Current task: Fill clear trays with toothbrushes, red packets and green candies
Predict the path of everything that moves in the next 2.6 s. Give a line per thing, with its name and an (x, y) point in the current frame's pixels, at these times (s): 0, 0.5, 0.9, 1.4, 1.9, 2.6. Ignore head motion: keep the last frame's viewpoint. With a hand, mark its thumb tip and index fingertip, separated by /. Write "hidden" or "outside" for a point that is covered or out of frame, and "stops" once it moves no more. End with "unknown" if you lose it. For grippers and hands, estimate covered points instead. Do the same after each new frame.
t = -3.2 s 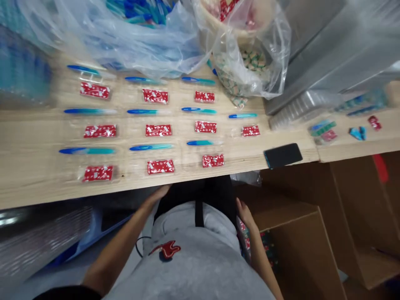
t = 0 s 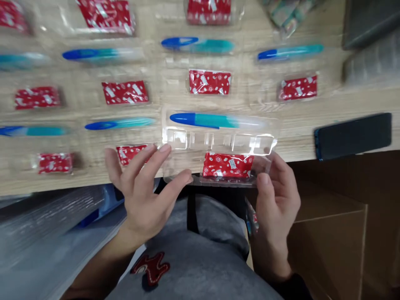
clear tray with toothbrush and red packet: (219, 148) (235, 189) (232, 211) (214, 147) (210, 133) (210, 133)
right hand: (259, 174)/(268, 151) (302, 285)/(329, 242) outside/(347, 275) (251, 170)/(250, 152) (267, 175)/(270, 158) (172, 165)/(174, 162)

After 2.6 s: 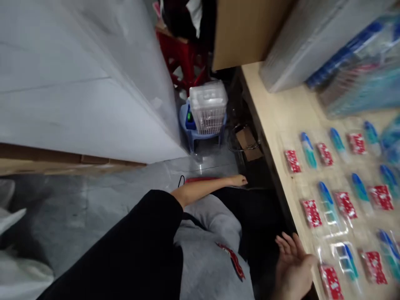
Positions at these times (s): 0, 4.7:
right hand: (313, 254)/(289, 236) (278, 236)/(268, 229)

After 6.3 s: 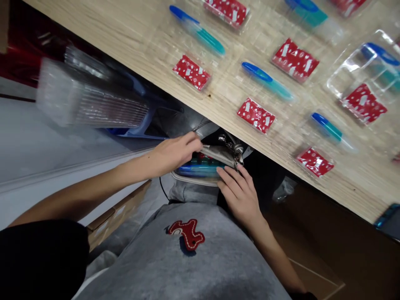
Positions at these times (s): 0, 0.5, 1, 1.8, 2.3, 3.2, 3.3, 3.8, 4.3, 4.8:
gray zippered pouch: (205, 166) (208, 162) (210, 161) (215, 166) (216, 162) (225, 168) (225, 167) (229, 166) (214, 166) hidden
clear pack with toothbrush, red packets and green candies: (201, 168) (209, 166) (213, 161) (216, 169) (220, 168) (218, 172) (217, 171) (217, 168) (218, 150) (219, 159)
left hand: (191, 151)/(195, 153) (191, 172)/(185, 172) (197, 163)/(190, 167) (205, 168)/(202, 173) (213, 167)/(208, 169) (205, 179)/(211, 169) (205, 174)/(212, 165) (207, 172)/(212, 161) (209, 156)/(216, 143) (215, 165)/(225, 144)
right hand: (221, 186)/(217, 185) (220, 179)/(211, 171) (223, 179)/(213, 173) (217, 187)/(210, 184) (214, 188)/(207, 184) (228, 181)/(227, 183) (229, 178)/(229, 180) (220, 175)/(216, 167) (230, 159)/(231, 149) (220, 169)/(220, 154)

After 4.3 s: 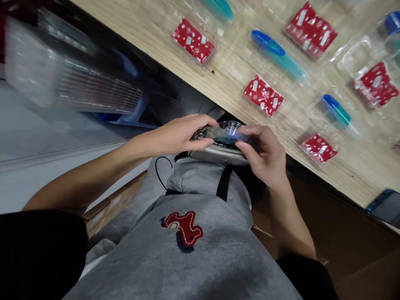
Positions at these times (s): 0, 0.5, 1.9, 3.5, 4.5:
clear pack with toothbrush, red packets and green candies: (222, 134) (223, 143) (216, 134) (238, 164) outside
left hand: (212, 141)/(219, 128) (219, 150)/(229, 128) (196, 132)/(201, 122) (203, 174)/(223, 154) (238, 105)/(262, 59)
right hand: (236, 143)/(237, 133) (225, 154)/(225, 137) (230, 165)/(245, 135) (234, 175)/(237, 157) (234, 167)/(228, 157)

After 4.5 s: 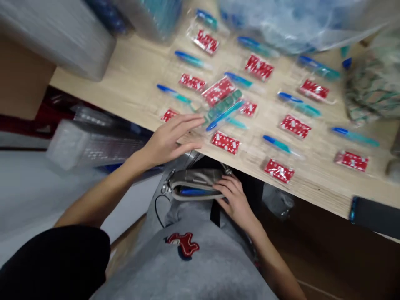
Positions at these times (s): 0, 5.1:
clear pack with toothbrush, red packets and green candies: (221, 103) (227, 112)
strip of green candies: (224, 105) (225, 117)
red patterned packet: (218, 91) (227, 98)
left hand: (199, 156)/(206, 131) (198, 179)/(197, 178)
right hand: (216, 198)/(209, 190) (255, 214)/(245, 208)

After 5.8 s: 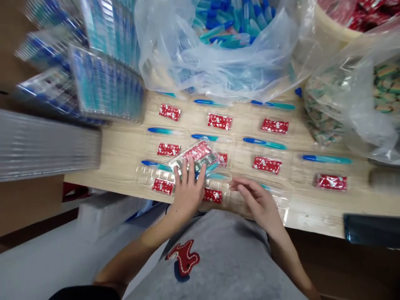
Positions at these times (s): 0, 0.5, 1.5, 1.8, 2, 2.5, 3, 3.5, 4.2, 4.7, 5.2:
clear pack with toothbrush, red packets and green candies: (195, 159) (198, 158) (219, 164) (216, 165) (216, 168) (216, 171) (216, 168) (218, 167) (214, 173) stops
strip of green candies: (200, 163) (204, 162) (208, 165) (210, 164) (211, 167) (210, 171) (224, 177) (254, 183) (258, 182) (257, 178) (257, 178)
red patterned packet: (198, 152) (200, 150) (231, 161) (227, 158) (225, 161) (224, 164) (227, 157) (226, 159) (199, 148) (204, 169) (245, 178)
left hand: (197, 182)/(203, 164) (200, 181)/(202, 182) (189, 170)/(187, 153) (200, 169)/(197, 155) (202, 172)/(201, 159) (200, 173)/(197, 161) (219, 191)/(226, 172) (227, 179)/(235, 167) (194, 150)/(198, 154) (201, 165)/(200, 167) (221, 175)/(219, 155)
right hand: (238, 186)/(231, 181) (238, 176)/(232, 172) (235, 182)/(230, 163) (230, 173)/(240, 150) (227, 173)/(234, 153) (230, 175)/(233, 160) (240, 177)/(238, 162) (252, 183)/(261, 159) (265, 178)/(271, 159) (268, 179)/(289, 158) (246, 178)/(245, 174)

